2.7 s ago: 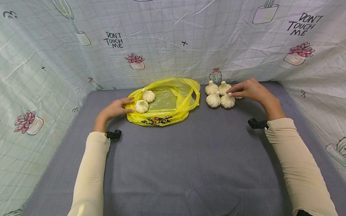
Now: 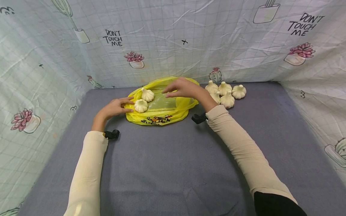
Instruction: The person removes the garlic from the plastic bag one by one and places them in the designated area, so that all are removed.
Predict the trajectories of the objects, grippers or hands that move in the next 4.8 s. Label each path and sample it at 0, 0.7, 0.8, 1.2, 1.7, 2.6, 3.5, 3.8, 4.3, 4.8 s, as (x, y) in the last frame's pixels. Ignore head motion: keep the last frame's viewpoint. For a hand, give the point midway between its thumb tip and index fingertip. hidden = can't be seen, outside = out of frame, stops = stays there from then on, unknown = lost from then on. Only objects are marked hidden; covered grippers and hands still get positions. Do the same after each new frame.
white garlic bulb: (141, 106) (141, 106) (141, 106) (141, 106) (142, 106) (155, 103) (164, 102) (168, 103) (175, 105) (181, 104)
right hand: (163, 95) (146, 97) (144, 98) (139, 100) (138, 101) (152, 97) (162, 98) (167, 98) (173, 101) (180, 101)

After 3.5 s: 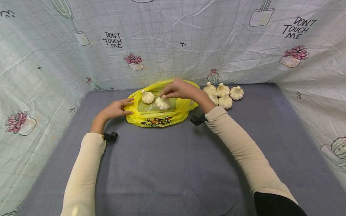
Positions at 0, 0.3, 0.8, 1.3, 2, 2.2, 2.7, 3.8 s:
white garlic bulb: (163, 103) (167, 104) (173, 106) (179, 105) (191, 104) (196, 103) (204, 102) (217, 104)
right hand: (161, 99) (166, 99) (172, 102) (179, 101) (193, 100) (198, 99) (206, 98) (219, 99)

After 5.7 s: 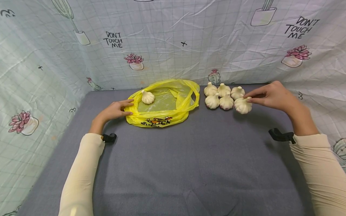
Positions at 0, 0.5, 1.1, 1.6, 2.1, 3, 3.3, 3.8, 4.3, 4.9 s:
right hand: (247, 100) (247, 100) (249, 100) (250, 100) (248, 100) (245, 99) (244, 99) (243, 99) (242, 99) (242, 92)

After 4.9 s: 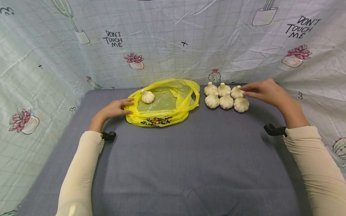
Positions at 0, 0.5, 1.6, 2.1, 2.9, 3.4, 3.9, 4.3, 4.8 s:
white garlic bulb: (148, 97) (148, 97) (148, 97) (148, 97) (148, 97) (148, 98) (151, 100) (151, 99) (157, 98)
right hand: (242, 92) (227, 96) (172, 98) (154, 93) (143, 92) (141, 93) (144, 94) (145, 94) (152, 93)

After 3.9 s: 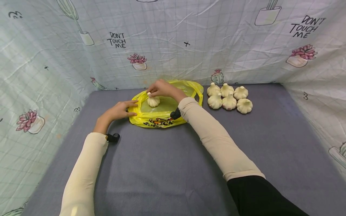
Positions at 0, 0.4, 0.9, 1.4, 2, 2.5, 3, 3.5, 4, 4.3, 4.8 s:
white garlic bulb: (154, 100) (154, 99) (160, 99) (171, 102) (176, 104) (178, 103) (181, 103) (184, 104) (190, 103) (193, 103) (199, 104)
right hand: (146, 94) (148, 94) (155, 94) (165, 96) (172, 99) (174, 99) (178, 98) (182, 99) (188, 99) (192, 99) (199, 100)

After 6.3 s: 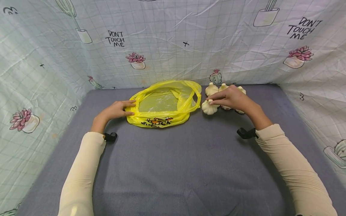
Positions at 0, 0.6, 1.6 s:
white garlic bulb: (209, 107) (212, 108) (216, 114)
right hand: (210, 102) (213, 103) (215, 109)

